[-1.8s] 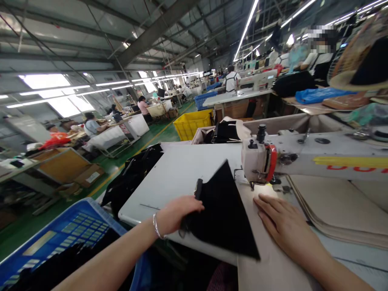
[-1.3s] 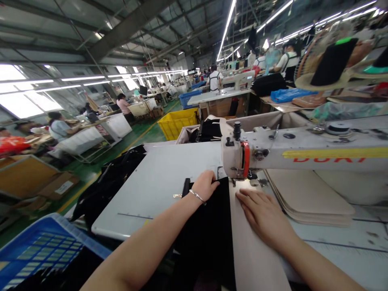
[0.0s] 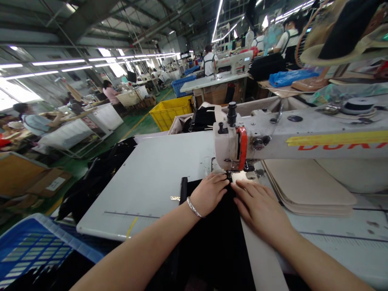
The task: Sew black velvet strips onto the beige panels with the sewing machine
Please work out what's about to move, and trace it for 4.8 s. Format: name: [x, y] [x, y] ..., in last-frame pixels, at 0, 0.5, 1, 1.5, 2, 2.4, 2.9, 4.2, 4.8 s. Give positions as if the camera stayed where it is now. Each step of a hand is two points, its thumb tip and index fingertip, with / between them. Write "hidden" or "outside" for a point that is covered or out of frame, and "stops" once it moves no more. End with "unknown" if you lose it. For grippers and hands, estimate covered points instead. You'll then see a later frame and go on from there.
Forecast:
black velvet piece with zipper: [212, 236] [209, 221] [208, 207] [205, 188] [203, 170] [201, 160] [201, 152] [192, 123] [197, 118]
beige panel: [257, 245] [257, 241] [250, 221] [241, 196] [237, 177] [235, 174] [232, 169] [212, 123] [216, 111]
left hand: [228, 192]/[232, 184] [237, 252]/[245, 232] [238, 281]/[246, 258] [230, 241]/[241, 236] [227, 211]/[235, 208] [222, 193]/[232, 191] [221, 178]/[228, 178] [201, 153]/[205, 153] [198, 183]/[201, 170]
right hand: [238, 200]/[232, 185] [242, 201]/[233, 189] [241, 201]/[233, 188] [241, 200]/[233, 188] [240, 202]/[233, 188] [240, 201]/[232, 187] [239, 197]/[233, 182] [239, 198]/[234, 185] [286, 194]/[289, 181]

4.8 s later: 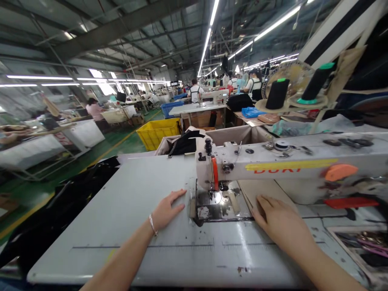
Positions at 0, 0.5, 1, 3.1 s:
beige panel: [267, 198] [263, 241] [229, 266] hidden
left hand: [183, 204]/[186, 191] [228, 231]/[218, 204] [216, 242]/[217, 228] outside
right hand: [256, 209]/[258, 197] outside/[261, 282] unknown

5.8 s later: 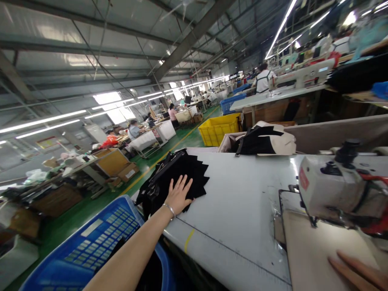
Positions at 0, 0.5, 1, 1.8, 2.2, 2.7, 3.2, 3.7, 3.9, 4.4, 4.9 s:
beige panel: hidden [330, 283] outside outside outside outside outside outside outside outside [363, 272]
black velvet piece with zipper: hidden [180, 178] [259, 255] outside outside outside [293, 283] [288, 264] [285, 257] [286, 250] [281, 232]
left hand: [192, 198]/[192, 180] [185, 179]/[189, 177] [277, 210]/[276, 203] [312, 240]/[313, 236] [309, 226]/[310, 223] [320, 250]/[326, 241] outside outside outside outside outside

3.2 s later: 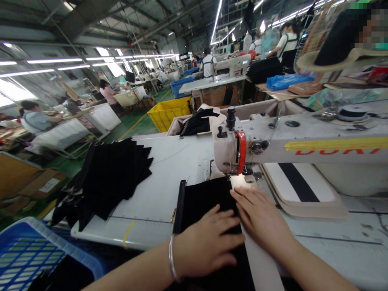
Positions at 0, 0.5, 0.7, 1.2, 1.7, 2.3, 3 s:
beige panel: [256, 247] [254, 240] [250, 223] [247, 213] [244, 199] [240, 187] [239, 177]
black velvet piece with zipper: [209, 226] [207, 214] [207, 210] [207, 205] [205, 193] [203, 173] [201, 157]
left hand: [236, 256]/[245, 234] [235, 285]/[244, 255] [233, 272]/[242, 260] [231, 275]/[242, 269] [228, 248]/[238, 245] [224, 210]/[231, 208] [222, 182]/[227, 183]
right hand: [240, 205]/[231, 192] [240, 204]/[230, 190] [248, 231]/[236, 211] [260, 261]/[243, 234] [256, 252]/[238, 230] [248, 228]/[236, 211] [238, 199]/[232, 185]

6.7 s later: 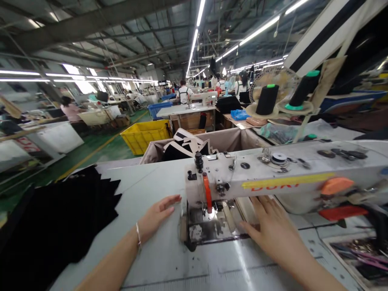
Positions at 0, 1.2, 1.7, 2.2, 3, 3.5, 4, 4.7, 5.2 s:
beige panel: [261, 212] outside [218, 289] [217, 284] [212, 259] [221, 283] outside outside outside
black velvet piece with zipper: hidden hidden hidden hidden [43, 229] [171, 270] outside outside outside
left hand: [175, 207]/[180, 196] [214, 279]/[218, 251] [210, 255]/[212, 231] [209, 249]/[212, 228] [75, 224]/[81, 218] [178, 221]/[174, 212] [199, 222]/[200, 221] [200, 214]/[201, 213] [203, 235]/[206, 223]

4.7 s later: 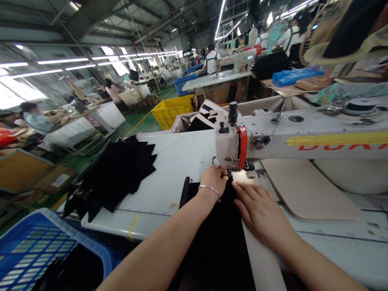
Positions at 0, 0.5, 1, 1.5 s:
beige panel: [258, 247] [257, 242] [254, 237] [250, 219]
black velvet piece with zipper: [215, 238] [214, 231] [209, 217] [207, 199]
left hand: [225, 177]/[227, 176] [227, 193]/[232, 184] [233, 268]/[243, 246] [227, 251]/[240, 247]

